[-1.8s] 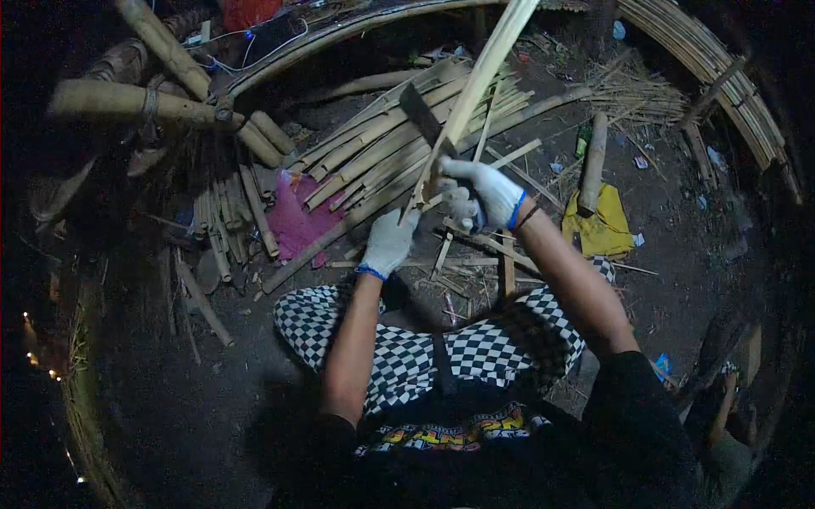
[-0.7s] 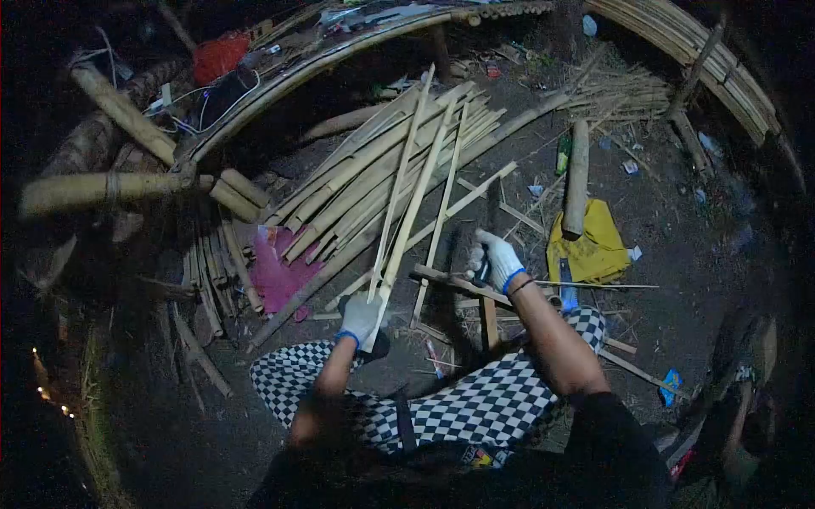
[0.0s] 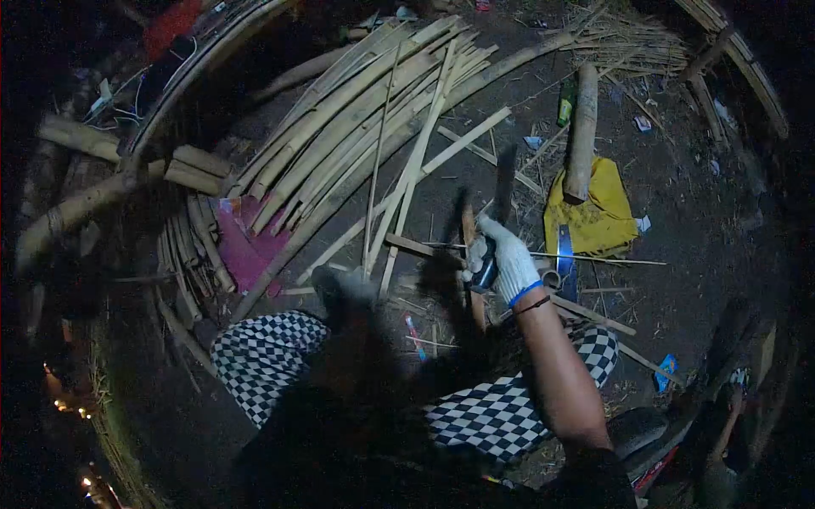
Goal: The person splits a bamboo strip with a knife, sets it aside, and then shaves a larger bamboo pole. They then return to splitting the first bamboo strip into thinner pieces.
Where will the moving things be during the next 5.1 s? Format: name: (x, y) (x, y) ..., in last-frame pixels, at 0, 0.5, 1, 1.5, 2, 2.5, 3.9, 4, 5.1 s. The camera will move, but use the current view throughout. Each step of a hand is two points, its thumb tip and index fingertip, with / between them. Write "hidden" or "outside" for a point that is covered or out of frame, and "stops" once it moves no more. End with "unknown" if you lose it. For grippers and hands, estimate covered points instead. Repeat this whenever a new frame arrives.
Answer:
large knife: (502, 204) (505, 196) (508, 196) (520, 183) (492, 188) (477, 188) (492, 197) (490, 196) (494, 210)
forked split bamboo strip: (405, 172) (405, 172) (405, 172) (408, 151) (354, 110) (370, 116) (403, 100) stops
thin bamboo slat: (415, 176) (415, 176) (415, 176) (413, 147) (374, 107) (394, 121) (416, 105) (417, 102) hidden
wide half bamboo pole: (334, 104) (334, 104) (334, 104) (334, 104) (334, 104) (334, 104) (334, 104) (334, 104) (354, 106)
right hand: (486, 214)/(487, 238) (491, 201)/(489, 223) (498, 202)/(496, 229) (503, 192)/(503, 214) (480, 195)/(480, 223) (473, 213)/(472, 236) (491, 224)/(489, 239) (489, 221)/(487, 236) (491, 238)/(490, 251)

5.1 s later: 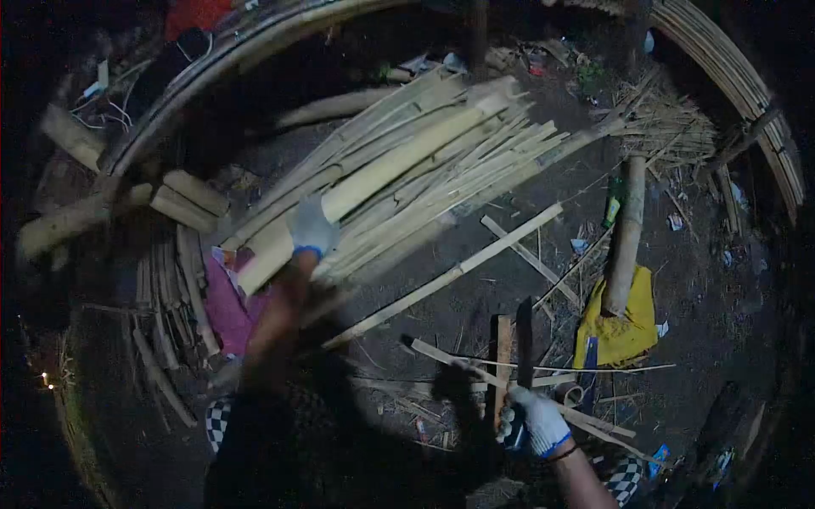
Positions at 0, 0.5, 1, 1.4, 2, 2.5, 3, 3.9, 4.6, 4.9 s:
large knife: (523, 359) (580, 337) (520, 355) (532, 388) (440, 421) hidden hidden hidden hidden hidden
wide half bamboo pole: (376, 176) (440, 253) (300, 298) (335, 279) (51, 279) (107, 256) (162, 239) (197, 255) (198, 277) (190, 284)
left hand: (338, 219)/(319, 201) (295, 326)/(262, 293) (118, 414)/(89, 402) (186, 315)/(220, 260) unknown
right hand: (514, 388)/(511, 401) (577, 351)/(545, 385) (547, 334)/(536, 343) (563, 347)/(556, 366) (477, 396)/(480, 405) unknown

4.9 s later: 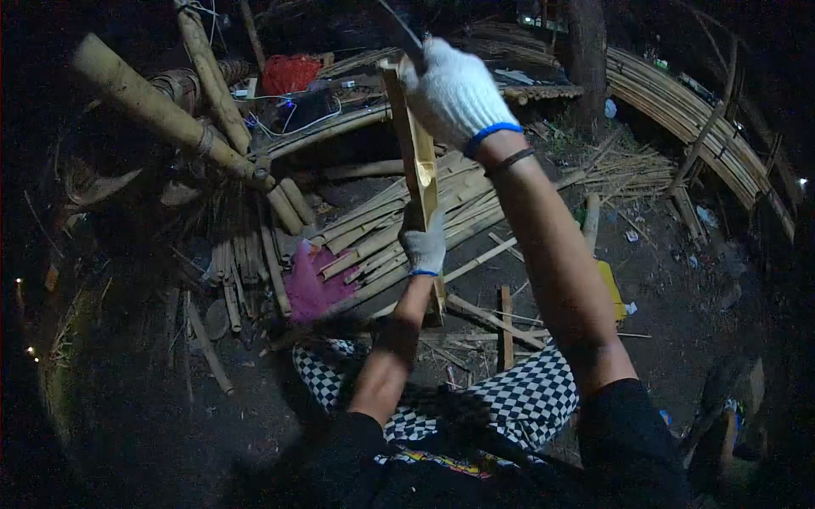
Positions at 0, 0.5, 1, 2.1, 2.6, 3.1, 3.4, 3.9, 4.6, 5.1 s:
large knife: (410, 38) (416, 46) (428, 42) (418, 135) (424, 147) (438, 142) (441, 110) (410, 163) (420, 174) (443, 170)
wide half bamboo pole: (420, 178) (420, 185) (421, 167) (407, 177) (404, 174) (421, 170) (420, 154) (388, 185) (393, 189) (425, 178)
left hand: (438, 208)/(427, 204) (440, 231)/(427, 228) (444, 236)/(430, 228) (433, 227)/(421, 212) (446, 230)/(432, 210) (445, 212)/(436, 201) (440, 211)/(432, 201) (433, 246)/(415, 226) (429, 238)/(417, 224) (415, 213)/(397, 193)
right hand: (412, 70)/(432, 74) (420, 66)/(432, 62) (427, 93)/(441, 94) (430, 122)/(433, 110) (431, 170)/(434, 174) (434, 162)/(437, 181) (450, 131)/(459, 131) (419, 181)/(428, 179) (427, 196)/(430, 203) (445, 188)/(447, 205)

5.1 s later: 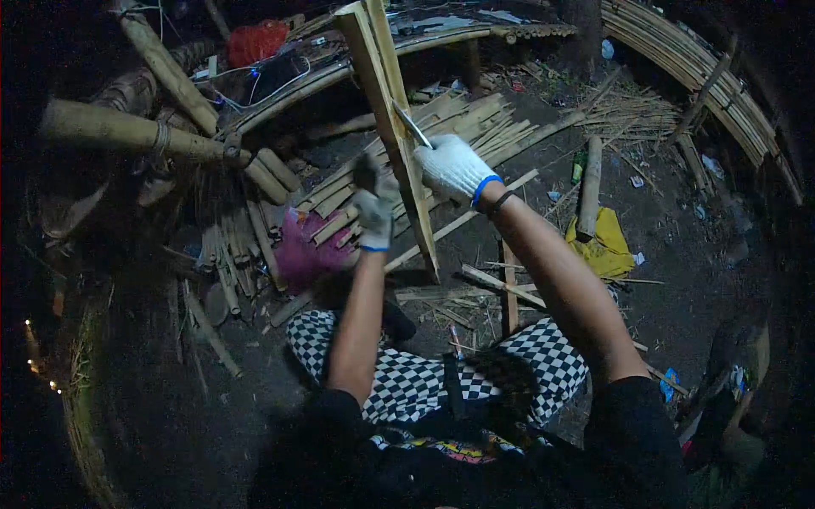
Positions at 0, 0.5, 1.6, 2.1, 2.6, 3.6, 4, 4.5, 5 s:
large knife: (414, 129) (413, 109) (425, 237) (420, 244) (441, 254) outside outside stops
wide half bamboo pole: (395, 140) (402, 146) (383, 161) (377, 168) (370, 171) (384, 128) (388, 131) stops
long narrow bamboo strip: hidden hidden (399, 163) (406, 160) (488, 230) stops
left hand: (391, 177)/(371, 156) (375, 55)/(363, 61) (337, 53)/(349, 49) (322, 44)/(334, 41) (307, 50)/(317, 42) (379, 62)/(385, 46) (383, 68)/(381, 60) (386, 67)/(377, 58) (390, 82)/(385, 66)
right hand: (417, 150)/(423, 166) (428, 126)/(436, 127) (426, 242)/(432, 245) (429, 256)/(433, 257) (443, 259)/(442, 261) outside (368, 1)/(387, 1) (363, 3)/(381, 3) outside

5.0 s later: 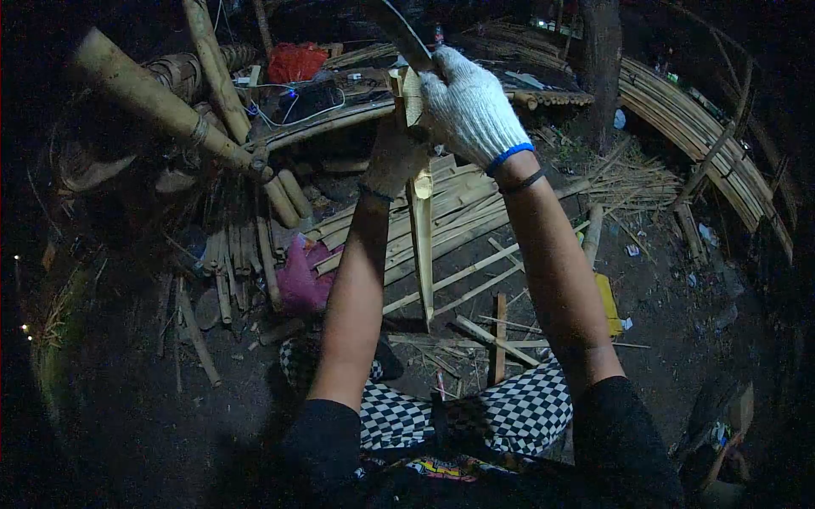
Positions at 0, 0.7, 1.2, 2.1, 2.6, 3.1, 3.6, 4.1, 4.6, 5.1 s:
large knife: (407, 41) (430, 45) (430, 48) (389, 80) (387, 81) (416, 109) (436, 127) (451, 66) (420, 165) (425, 171)
wide half bamboo pole: (419, 191) (418, 186) (421, 186) (407, 184) (405, 177) (409, 181) (420, 184) (422, 150) (392, 188) (413, 185)
left hand: (424, 143)/(422, 128) (426, 203)/(417, 187) (437, 234)/(442, 233) (437, 266)/(428, 262) (422, 222)/(419, 219) (434, 245)/(418, 231) (432, 230)/(425, 236) (443, 217)/(435, 214) (414, 237)/(416, 228) (432, 247)/(419, 227)
right hand: (428, 72)/(436, 75) (420, 60)/(433, 53) (441, 83)/(443, 84) (412, 123)/(416, 124) (413, 125)/(430, 133) (422, 129)/(419, 110) (430, 141)/(446, 146) (466, 89)/(453, 77) (437, 185)/(430, 176) (436, 191)/(435, 176)

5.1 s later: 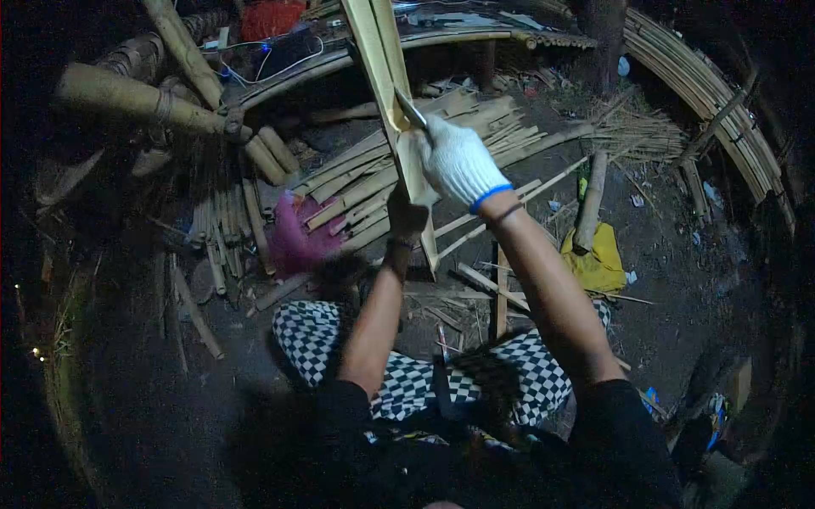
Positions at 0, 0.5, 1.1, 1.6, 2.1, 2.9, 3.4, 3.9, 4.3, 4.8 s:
large knife: (411, 112) (413, 117) (402, 123) (420, 225) (414, 224) (421, 251) (420, 239) (416, 243) (418, 248) (413, 268)
wide half bamboo pole: (401, 127) (399, 125) (389, 140) (386, 150) (381, 149) (382, 157) (389, 162) (400, 168) (404, 167) (395, 171)
left hand: (425, 191)/(410, 170) (391, 195)/(371, 174) (376, 32)/(372, 51) (355, 35)/(354, 65) (342, 37)/(345, 57) (355, 46)/(362, 63) (401, 158)/(391, 163) (408, 149)/(384, 146) (417, 148)/(407, 162) (395, 140)/(386, 156)
right hand: (424, 132)/(422, 117) (427, 148)/(429, 147) (418, 160)/(429, 171) (427, 242)/(430, 239) (412, 235)/(418, 240) (423, 255)/(432, 257) (420, 241)/(424, 235) (416, 251)/(420, 251) (419, 254)/(423, 256) (403, 255)/(405, 262)

